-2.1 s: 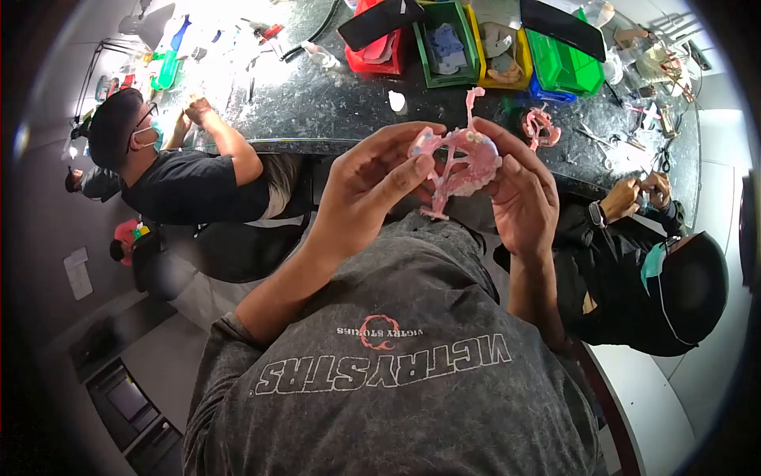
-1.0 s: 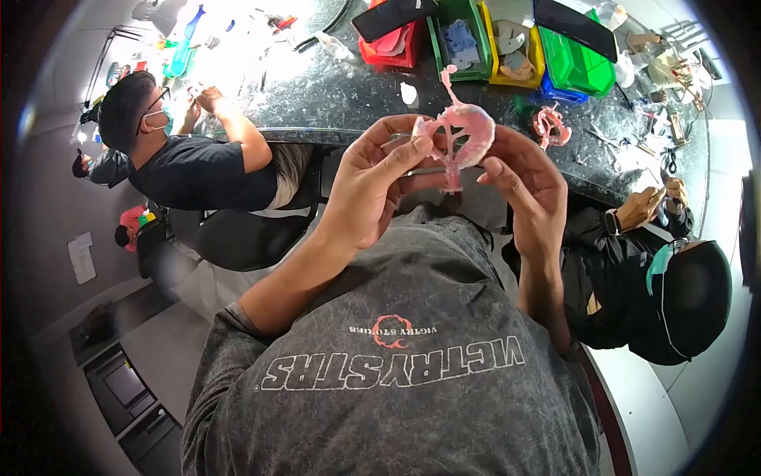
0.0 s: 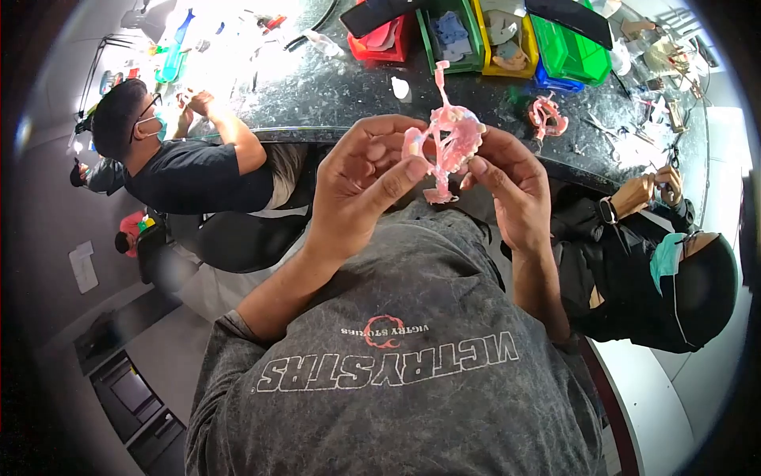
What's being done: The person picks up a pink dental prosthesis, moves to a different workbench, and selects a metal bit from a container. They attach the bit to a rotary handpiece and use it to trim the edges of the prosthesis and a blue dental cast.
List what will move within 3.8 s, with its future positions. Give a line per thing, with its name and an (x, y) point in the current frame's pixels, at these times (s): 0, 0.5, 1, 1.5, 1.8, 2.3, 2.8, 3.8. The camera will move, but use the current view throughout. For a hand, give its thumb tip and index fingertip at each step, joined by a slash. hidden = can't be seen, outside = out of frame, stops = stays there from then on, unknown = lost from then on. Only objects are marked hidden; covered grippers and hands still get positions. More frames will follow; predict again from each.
pink denture with long sprue: (446, 139) (456, 137) (469, 146) (455, 148) (453, 145) (461, 130) (464, 111) (464, 111)
pink denture with sprues: (546, 118) (546, 118) (546, 118) (546, 118) (546, 118) (548, 120) (495, 126) (234, 385)
left hand: (420, 164)/(414, 119) (426, 160)/(423, 119) (429, 159)/(431, 120) (408, 162)/(422, 122) (419, 155)/(421, 122) (447, 130)/(450, 128) (443, 124)/(433, 108) (233, 392)/(222, 364)
right hand: (474, 159)/(469, 126) (480, 156)/(476, 138) (494, 175)/(490, 143) (482, 179)/(474, 149) (480, 172)/(469, 147) (533, 136)/(557, 123) (483, 157)/(498, 138) (269, 354)/(262, 345)

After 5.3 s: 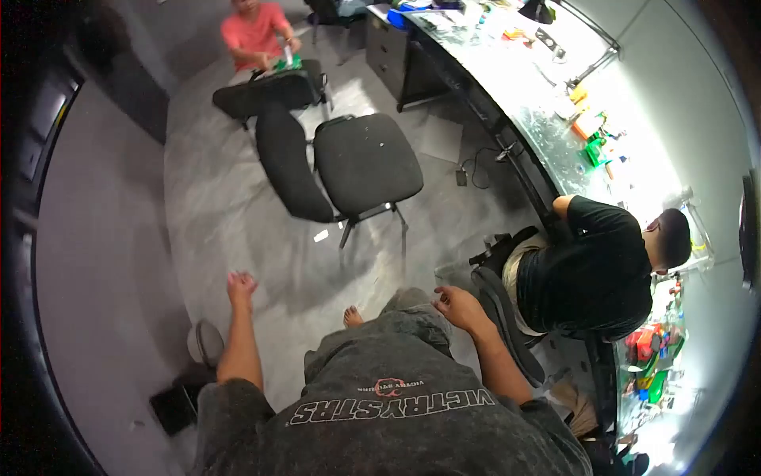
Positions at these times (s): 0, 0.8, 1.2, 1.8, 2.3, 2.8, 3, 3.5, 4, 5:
pink denture with sprues: (241, 280) (266, 124) (376, 77) (498, 52) (499, 45) (499, 46) (495, 49) stops
white plastic container of bits: hidden (564, 108) (564, 108) (564, 108) (564, 108) (564, 108) (562, 105) (532, 78) (508, 73) (493, 37)
left hand: (234, 268)/(241, 268) (267, 117)/(267, 121) (300, 111)/(300, 113) (496, 48)/(500, 50) (496, 43)/(497, 44) (498, 43)/(501, 43) (495, 45)/(497, 46) (498, 49)/(502, 35) (499, 69)/(515, 58) (494, 40)/(488, 28)
right hand: (433, 303)/(438, 293) (532, 166)/(533, 167) (540, 97)/(538, 96) (503, 59)/(504, 56) (494, 34)/(495, 30) (498, 61)/(498, 57) (542, 83)/(548, 83) (524, 71)/(527, 68) (514, 69)/(516, 65) (537, 76)/(538, 76)

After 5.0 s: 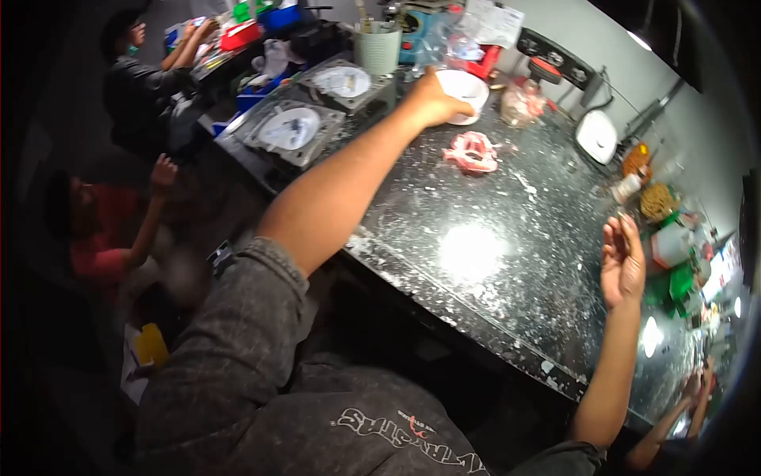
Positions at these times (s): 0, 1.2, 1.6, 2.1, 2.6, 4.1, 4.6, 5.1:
gray rotary handpiece: (591, 90) (597, 92) (626, 87) (626, 335) (597, 253) (595, 215) (585, 211) (563, 189)
small metal rotary bit: hidden hidden hidden (513, 195) (513, 195) (513, 195) (568, 187) (621, 180)
left hand: (472, 112)/(436, 73) (520, 195)/(522, 188) (521, 206)/(527, 191) (570, 309)/(612, 259) (567, 319)/(529, 319) (582, 248)/(551, 260) (581, 212)/(546, 237) (569, 200)/(538, 216)
right hand: (628, 222)/(623, 213) (580, 81)/(584, 91) (614, 62)/(620, 88) (583, 295)/(604, 332) (626, 227)/(547, 218) (543, 176)/(546, 156) (594, 192)/(599, 192) (628, 190)/(624, 177)

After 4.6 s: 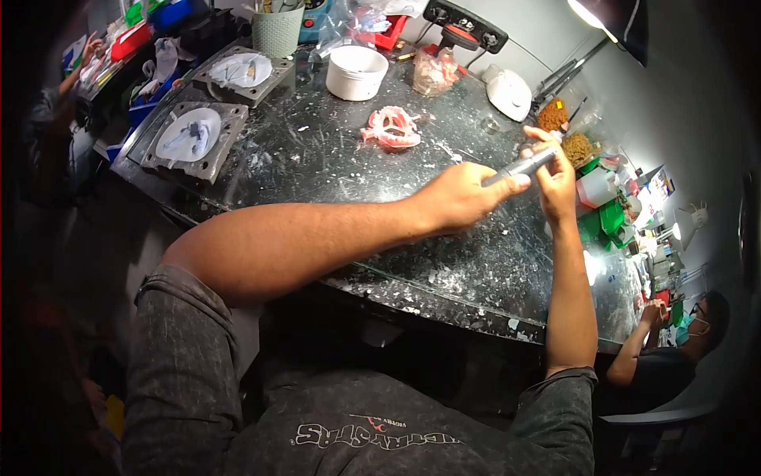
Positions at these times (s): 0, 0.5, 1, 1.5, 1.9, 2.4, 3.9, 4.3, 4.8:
gray rotary handpiece: (515, 170) (508, 160) (511, 167) (505, 172) (518, 165) (510, 167) (496, 225) (509, 239) (509, 239)
small metal rotary bit: (500, 151) (553, 140) (556, 154) (554, 153) (558, 150) (549, 150) (484, 172) (482, 161) hidden
blue dental cast: hidden hidden hidden (134, 151) (134, 151) (134, 151) (134, 151) (106, 130) (517, 143)
left hand: (527, 178)/(491, 206) (507, 166)/(476, 185) (508, 180)/(480, 194) (514, 185)/(478, 188) (516, 181)/(481, 198) (512, 179)/(475, 200) (128, 166)/(138, 104) (110, 144)/(109, 105) (529, 177)/(504, 114)
right hand: (527, 153)/(531, 153) (561, 148)/(555, 136) (573, 147)/(571, 140) (570, 145)/(567, 136) (567, 146)/(566, 138) (568, 145)/(569, 143) (496, 197)/(522, 208) (422, 394)/(429, 387) (537, 164)/(499, 160)

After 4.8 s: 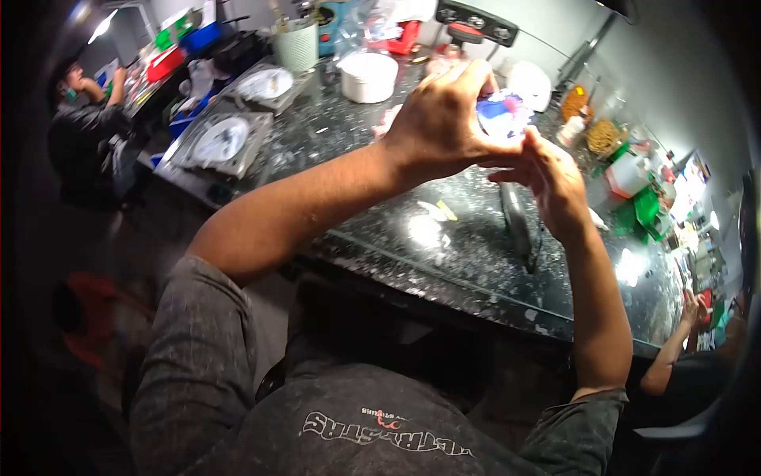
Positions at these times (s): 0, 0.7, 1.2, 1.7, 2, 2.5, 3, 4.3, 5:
blue dental cast: (502, 115) (524, 145) (527, 149) (527, 151) (530, 151) (533, 147) (516, 149) (526, 190) (526, 193)
left hand: (522, 149)/(487, 91) (503, 175)/(503, 134) (504, 168)/(498, 132) (506, 173)/(502, 135) (514, 140)/(501, 122) (516, 158)/(509, 109) (511, 141)/(514, 149) (524, 178)/(513, 153) (522, 181)/(514, 157)
right hand: (528, 135)/(493, 138) (556, 145)/(516, 163) (559, 147)/(514, 172) (560, 148)/(511, 171) (561, 153)/(514, 165) (563, 152)/(517, 164) (543, 152)/(509, 167) (539, 185)/(511, 167) (532, 185)/(515, 181)

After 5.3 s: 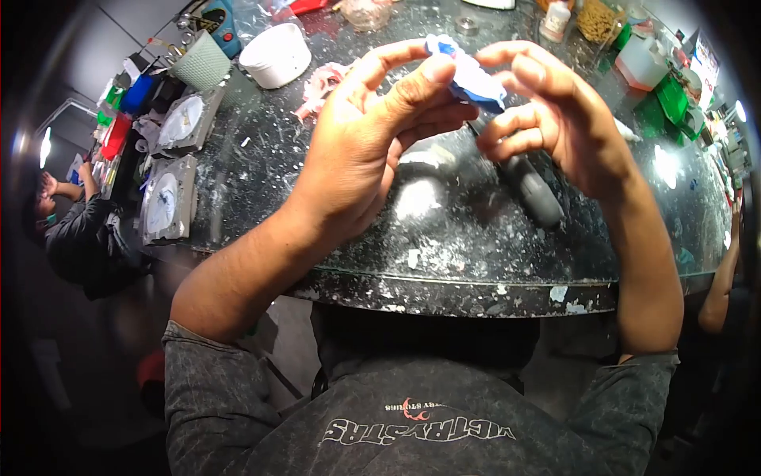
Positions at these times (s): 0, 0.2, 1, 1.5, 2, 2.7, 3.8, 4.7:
blue dental cast: (466, 75) (456, 56) (457, 102) (453, 117) (451, 126) (451, 126) (449, 120) (477, 67)
left hand: (441, 65)/(439, 51) (437, 74)/(408, 40) (424, 88)/(451, 87) (433, 97)/(458, 102) (438, 98)/(447, 112) (436, 89)/(447, 110) (433, 86)/(445, 109) (386, 45)/(431, 63)
right hand: (524, 58)/(483, 59) (495, 82)/(478, 74) (500, 94)/(479, 69) (494, 102)/(470, 81) unknown

